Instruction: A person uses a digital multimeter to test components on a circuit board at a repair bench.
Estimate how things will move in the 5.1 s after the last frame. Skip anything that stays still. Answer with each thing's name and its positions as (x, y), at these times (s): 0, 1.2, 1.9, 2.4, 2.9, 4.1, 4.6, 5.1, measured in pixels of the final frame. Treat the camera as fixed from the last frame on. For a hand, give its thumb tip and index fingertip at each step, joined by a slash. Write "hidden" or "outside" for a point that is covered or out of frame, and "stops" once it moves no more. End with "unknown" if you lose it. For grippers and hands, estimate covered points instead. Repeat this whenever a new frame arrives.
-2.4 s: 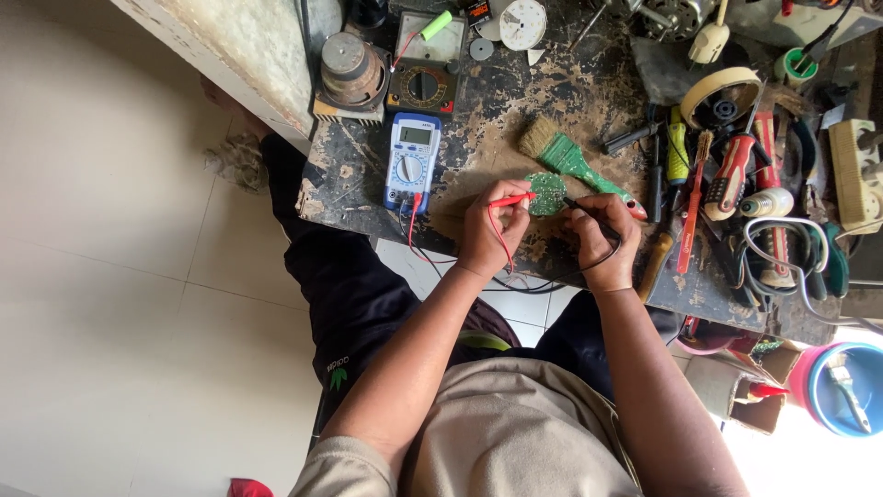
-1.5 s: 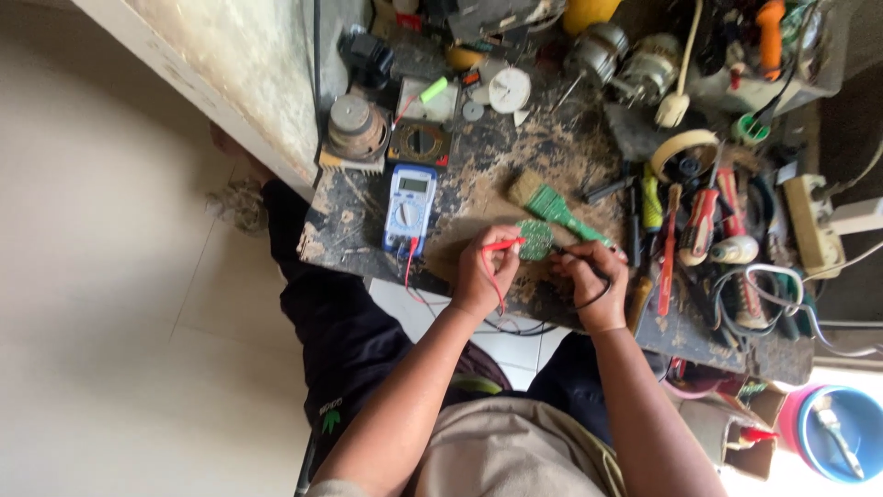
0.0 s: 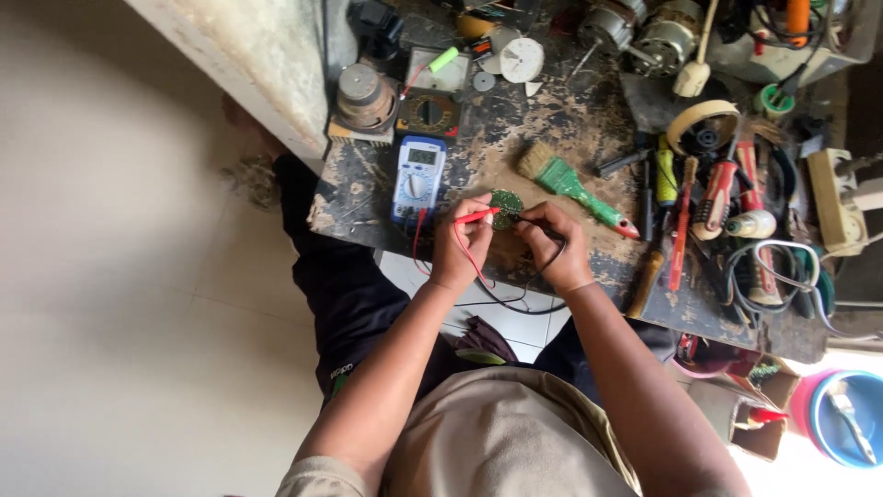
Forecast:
black multimeter probe: (534, 224) (538, 225) (538, 226) (593, 247) (535, 224) stops
right hand: (519, 224)/(519, 216) (520, 223)/(521, 214) (529, 229)/(529, 219) (582, 245)/(582, 237) (520, 224)/(523, 216) stops

